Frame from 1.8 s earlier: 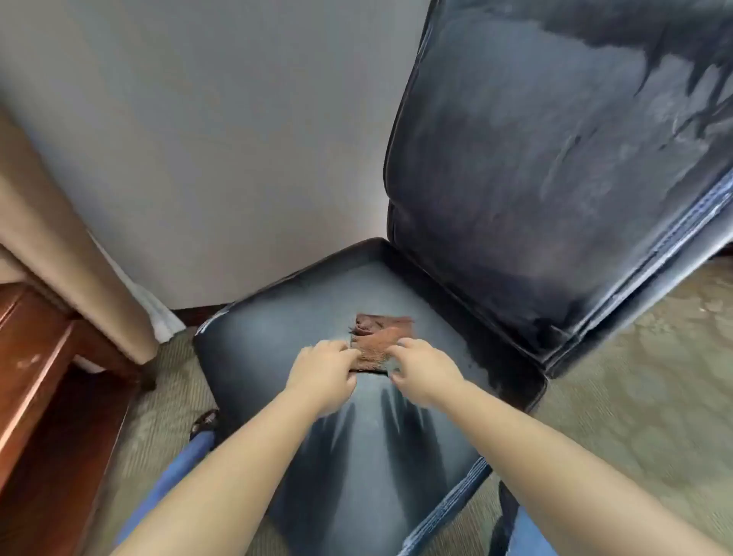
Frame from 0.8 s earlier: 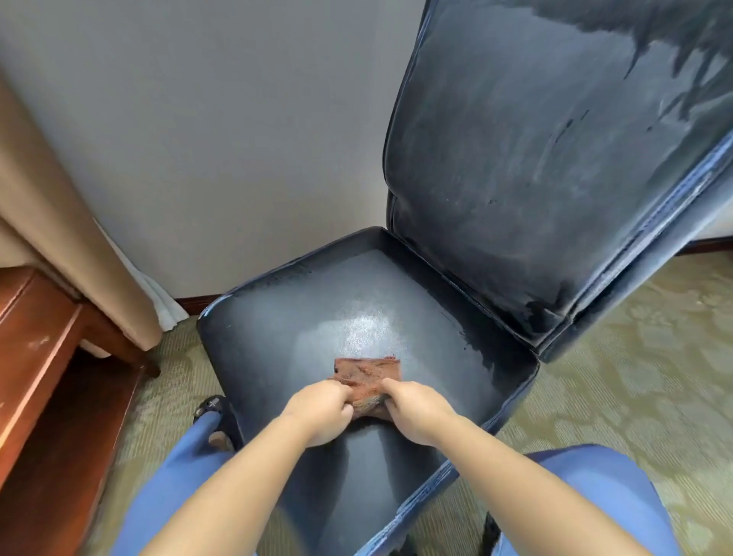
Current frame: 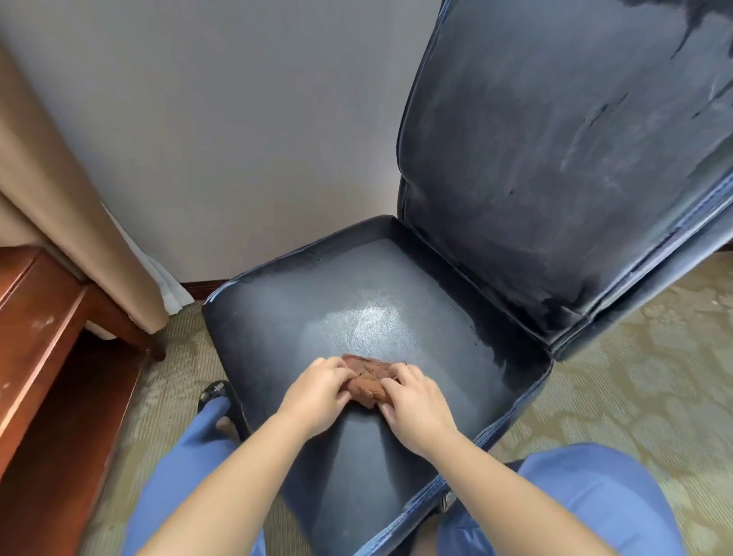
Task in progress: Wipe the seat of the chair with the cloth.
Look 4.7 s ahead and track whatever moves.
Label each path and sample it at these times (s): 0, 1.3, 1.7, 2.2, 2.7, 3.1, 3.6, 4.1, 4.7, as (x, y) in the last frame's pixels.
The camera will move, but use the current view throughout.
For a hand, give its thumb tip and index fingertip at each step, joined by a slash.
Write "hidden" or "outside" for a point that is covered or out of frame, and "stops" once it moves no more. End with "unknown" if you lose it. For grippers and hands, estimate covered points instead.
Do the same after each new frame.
brown cloth: (366, 381) (340, 419) (336, 472) (340, 489) (341, 530) (349, 528) (353, 538) outside (408, 543)
left hand: (349, 385)/(356, 371) (310, 436)/(330, 416) (299, 491)/(322, 411) (291, 509)/(319, 410) (305, 518)/(320, 415) (326, 518)/(321, 419) stops
right hand: (377, 403)/(384, 394) (349, 439)/(360, 421) (349, 477)/(343, 462) (362, 495)/(352, 489) (356, 543)/(351, 539) (361, 543)/(358, 532) (371, 546)/(366, 537) outside outside

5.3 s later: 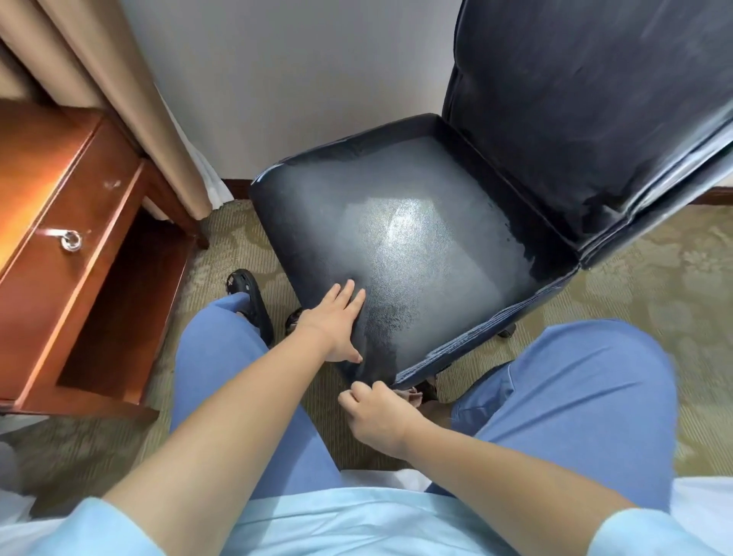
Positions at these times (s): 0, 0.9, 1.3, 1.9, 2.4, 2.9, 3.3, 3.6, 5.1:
brown cloth: (410, 397) (378, 406) (380, 393) (407, 370) (403, 382) (413, 388) (398, 404) (367, 428) (403, 399)
left hand: (360, 356)/(360, 284) (362, 358)/(360, 285) (367, 365)/(362, 288) (374, 378)/(361, 290) (383, 385)/(373, 292) (379, 384)/(373, 294) (373, 380)/(373, 293) stops
right hand: (377, 431)/(379, 427) (400, 416)/(396, 407) (382, 388)/(389, 381) (406, 373)/(419, 363) (400, 377)/(413, 383) (416, 368)/(428, 380) (401, 380)/(408, 390) (361, 401)/(365, 414) (415, 368)/(409, 381)

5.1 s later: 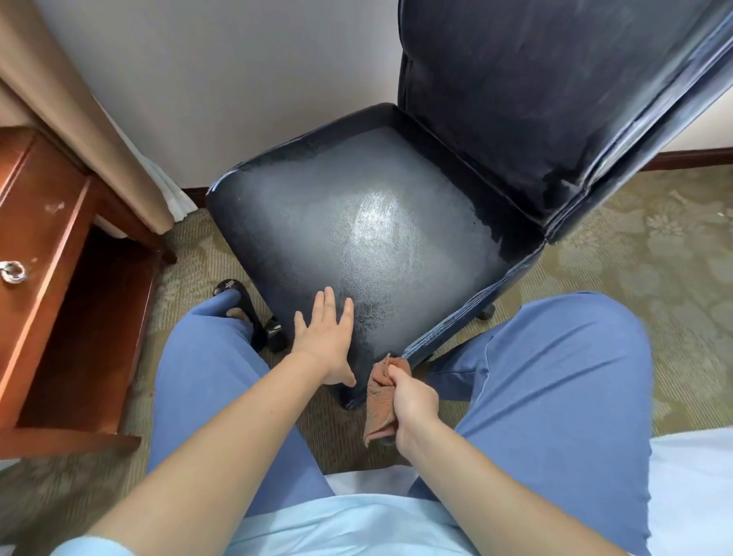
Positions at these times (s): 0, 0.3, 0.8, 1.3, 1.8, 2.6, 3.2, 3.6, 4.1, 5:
brown cloth: (381, 398) (396, 379) (400, 376) (392, 385) (390, 389) (399, 378) (415, 359) (414, 359) (405, 370) (419, 358)
left hand: (352, 382)/(346, 295) (348, 379)/(353, 297) (370, 389)/(383, 299) (368, 385)/(385, 297) (369, 378)/(391, 299) (382, 366)/(403, 303) (381, 366)/(405, 301) (382, 368)/(411, 300) (376, 365)/(412, 299) (378, 348)/(425, 295)
right hand: (390, 365)/(385, 379) (401, 348)/(404, 356) (409, 345)/(414, 352) (396, 353)/(405, 360) (395, 358)/(403, 366) (407, 347)/(414, 358) (425, 331)/(432, 342) (422, 339)/(429, 343) (413, 351)/(418, 355) (429, 337)/(429, 345)

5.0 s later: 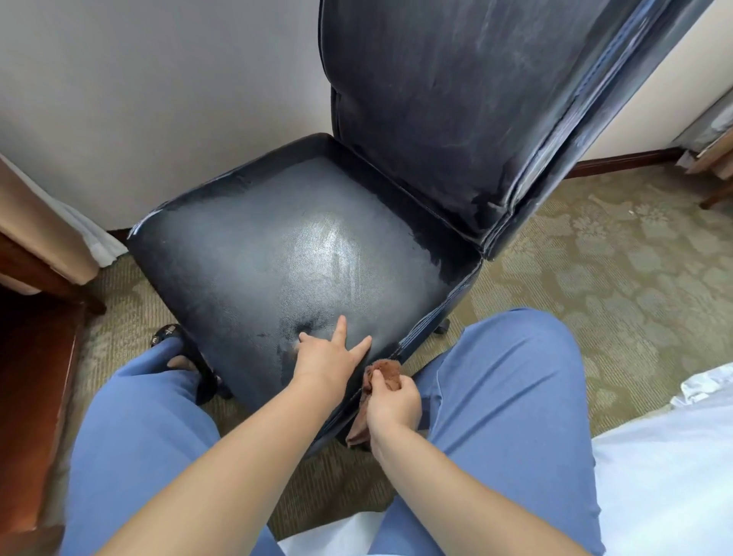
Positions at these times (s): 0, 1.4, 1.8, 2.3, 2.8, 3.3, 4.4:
brown cloth: (371, 393) (393, 361) (395, 355) (387, 364) (389, 358) (379, 379) (400, 354)
left hand: (327, 390)/(370, 327) (350, 398)/(375, 324) (348, 399)/(375, 324) (346, 404)/(375, 319) (343, 404)/(373, 319) (342, 403)/(374, 320) (341, 397)/(374, 321)
right hand: (379, 369)/(381, 378) (403, 339)/(411, 348) (405, 340)/(417, 342) (394, 347)/(396, 348) (403, 340)/(403, 345) (393, 349)/(396, 355) (414, 333)/(419, 340)

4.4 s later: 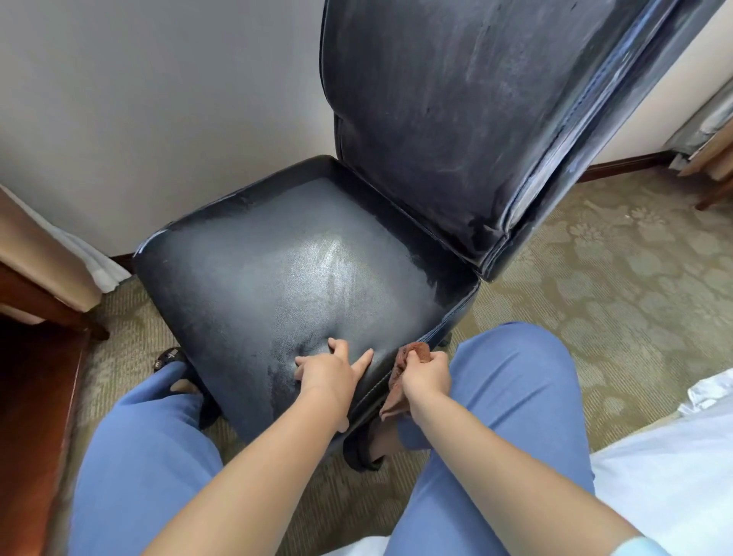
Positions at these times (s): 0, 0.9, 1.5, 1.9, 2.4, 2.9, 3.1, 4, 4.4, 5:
brown cloth: (401, 373) (410, 362) (405, 368) (406, 365) (415, 352) (422, 343) (419, 347) (433, 331) stops
left hand: (343, 418)/(373, 340) (376, 386)/(396, 327) (372, 390)/(408, 313) (379, 389)/(413, 314) (385, 385)/(414, 311) (384, 383)/(417, 308) (391, 377)/(417, 308) (381, 368)/(424, 299) (382, 368)/(426, 299) (383, 360)/(428, 295)
right hand: (413, 351)/(419, 358) (424, 339)/(430, 344) (422, 348)/(425, 356) (422, 348)/(423, 356) (432, 330)/(433, 339) (437, 326)/(438, 332) (435, 333)/(435, 339) (448, 317)/(452, 324) stops

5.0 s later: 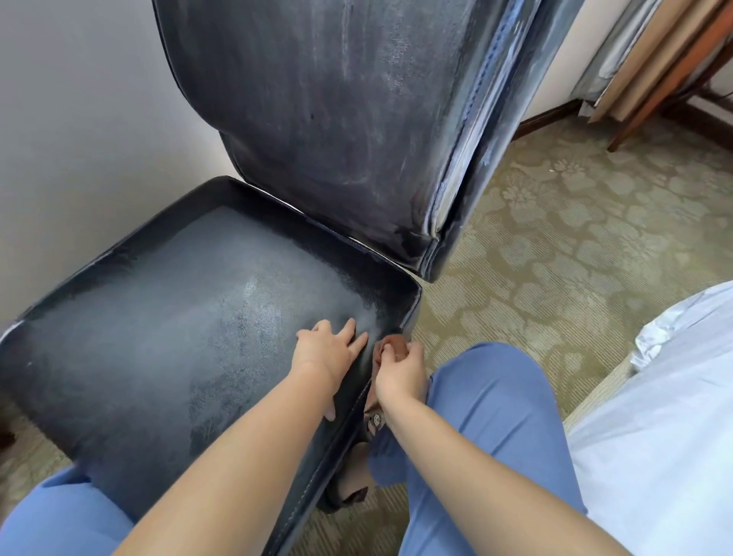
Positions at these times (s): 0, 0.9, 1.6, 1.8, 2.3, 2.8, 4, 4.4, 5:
brown cloth: (381, 362) (362, 401) (337, 453) (344, 431) (326, 472) (289, 538) (361, 409) (385, 369) (394, 349)
left hand: (331, 414)/(368, 322) (332, 414)/(364, 324) (316, 428)/(343, 363) (278, 469)/(319, 381) (274, 478)/(302, 405) (272, 481)/(296, 411) (325, 417)/(342, 365) (344, 381)/(352, 344) (376, 369)/(374, 313)
right hand: (392, 345)/(396, 351) (367, 387)/(368, 396) (342, 420)/(348, 429) (351, 397)/(359, 407) (330, 439)/(340, 445) (287, 502)/(302, 502) (368, 379)/(375, 385) (396, 347)/(404, 349) (406, 325)/(411, 327)

